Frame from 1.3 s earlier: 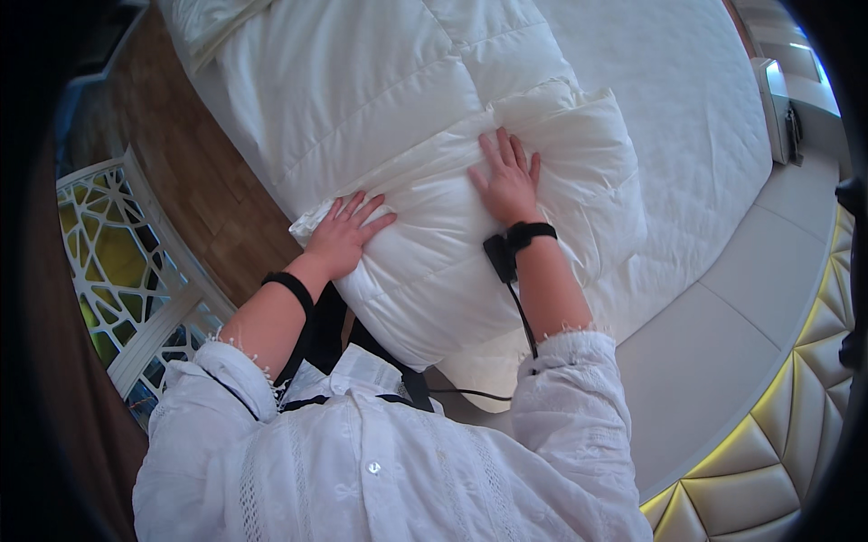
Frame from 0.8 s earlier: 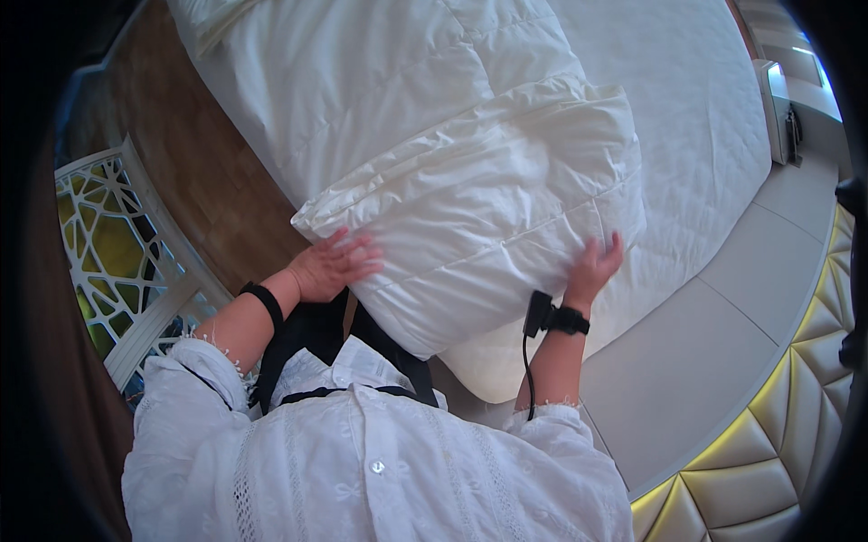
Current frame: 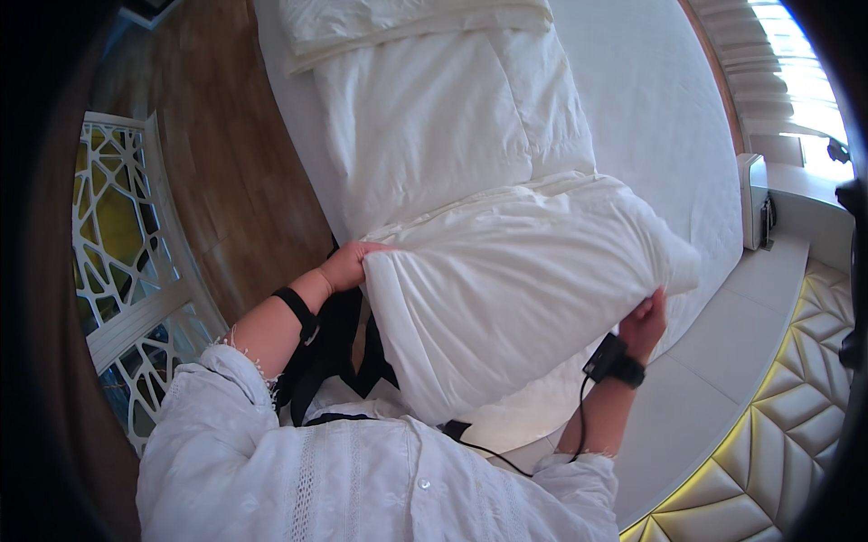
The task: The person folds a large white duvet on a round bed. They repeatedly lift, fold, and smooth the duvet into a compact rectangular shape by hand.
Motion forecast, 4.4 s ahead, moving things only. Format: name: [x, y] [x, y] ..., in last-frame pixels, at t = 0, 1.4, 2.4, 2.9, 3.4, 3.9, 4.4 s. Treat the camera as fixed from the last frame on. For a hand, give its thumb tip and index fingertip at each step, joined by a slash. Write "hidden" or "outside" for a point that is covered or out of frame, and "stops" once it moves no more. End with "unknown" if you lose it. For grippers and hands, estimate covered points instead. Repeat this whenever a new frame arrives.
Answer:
white duvet: [468, 196] [436, 104] [407, 92] [432, 82] [471, 127] [477, 118] [467, 82]
left hand: [387, 264]/[399, 259] [327, 96]/[338, 100] [282, 85]/[290, 88] [553, 109]/[580, 112] [612, 132]/[614, 121] [510, 168]/[536, 188] [390, 146]/[425, 144]
right hand: [658, 288]/[653, 297] [387, 145]/[407, 112] [341, 252]/[339, 252] [343, 253]/[343, 246] [318, 230]/[323, 231] [416, 228]/[435, 231] [344, 219]/[368, 229]

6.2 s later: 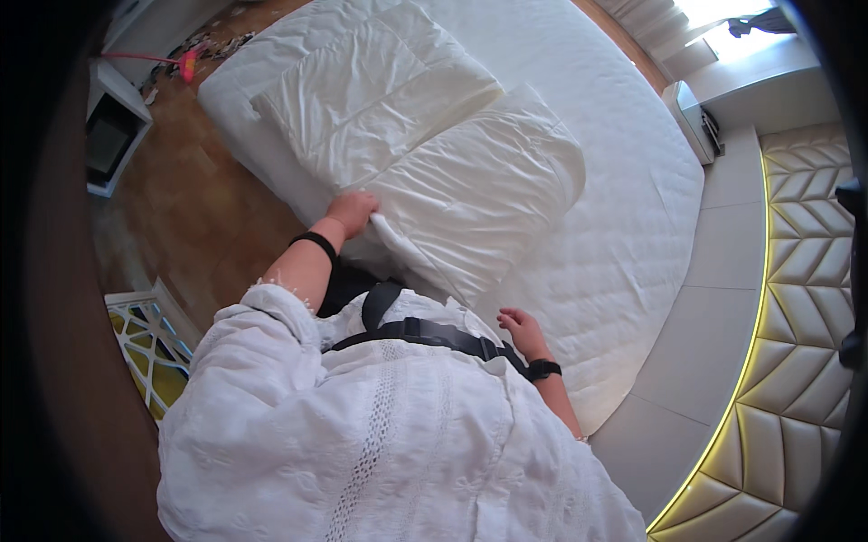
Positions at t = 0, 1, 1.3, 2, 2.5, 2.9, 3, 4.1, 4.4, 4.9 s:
white duvet: [427, 149] [418, 142] [418, 154] [422, 144] [409, 148] [395, 148] [395, 146] [388, 130] [427, 95] [501, 191]
left hand: [365, 219]/[371, 215] [348, 249]/[351, 250] [349, 263]/[353, 262] [413, 214]/[421, 194] [289, 147]/[275, 155] [296, 149]/[296, 158] [291, 141]/[294, 147] [255, 100]/[261, 107] [351, 83]/[363, 76] [450, 316]/[464, 332]
right hand: [501, 315]/[499, 310] [429, 235]/[430, 210] [498, 147]/[501, 128] [469, 145]/[468, 128] [460, 110]/[469, 99] [466, 84]/[478, 85] [463, 80]/[471, 83] [392, 137]/[406, 114] [455, 96]/[444, 98] [562, 260]/[546, 253]

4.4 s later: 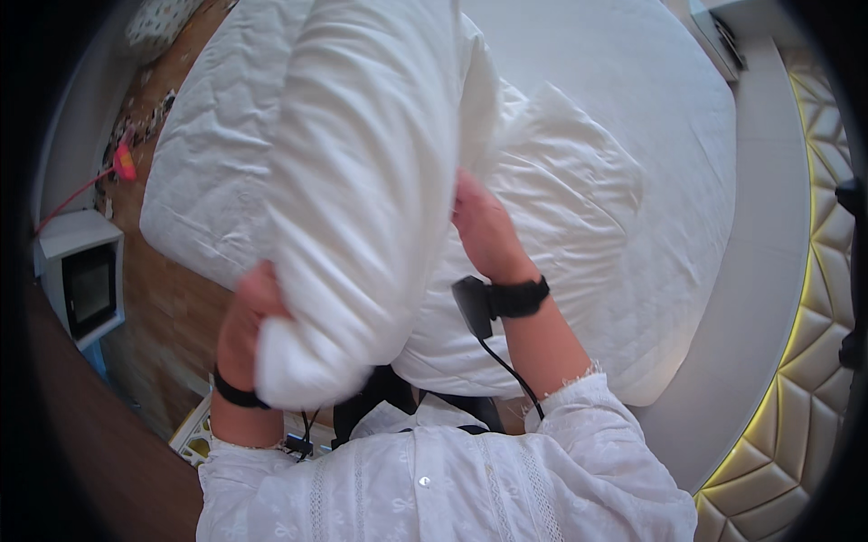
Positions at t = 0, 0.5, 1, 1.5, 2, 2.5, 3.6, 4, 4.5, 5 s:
white duvet: [420, 203] [555, 266] [556, 271] [557, 259] [537, 249] [513, 249] [546, 266] [621, 341] [686, 361] [679, 354]
left hand: [311, 328]/[316, 293] [522, 427]/[536, 430] [537, 418]/[562, 405] [533, 380]/[558, 354] [538, 370]/[554, 350] [536, 377]/[550, 364] [421, 364]/[416, 346] [531, 314]/[542, 273] [715, 297]/[733, 288] [653, 361]/[672, 350]
right hand: [465, 183]/[444, 170] [628, 346]/[609, 324] [582, 339]/[578, 332] [594, 294]/[606, 270] [618, 209]/[631, 184] [583, 164]/[592, 143] [632, 232]/[624, 228] [654, 378]/[647, 371] [624, 415]/[619, 412] [635, 384]/[654, 381]

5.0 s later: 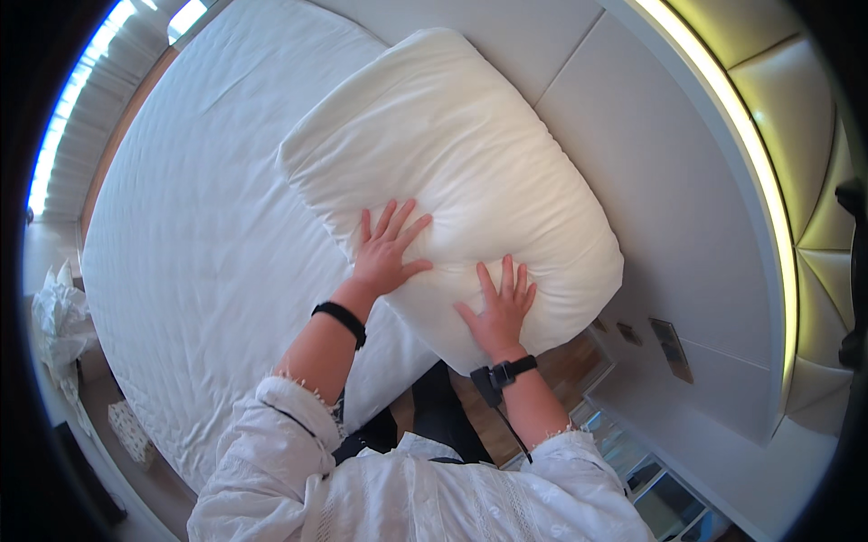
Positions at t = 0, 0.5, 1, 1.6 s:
white duvet: [454, 196] [441, 308] stops
left hand: [429, 265]/[430, 215] [406, 412]/[388, 369] [314, 509]/[274, 487] [223, 532]/[217, 505]
right hand: [462, 304]/[482, 265] [367, 244]/[404, 196] [149, 393]/[140, 365] [163, 442]/[154, 431]

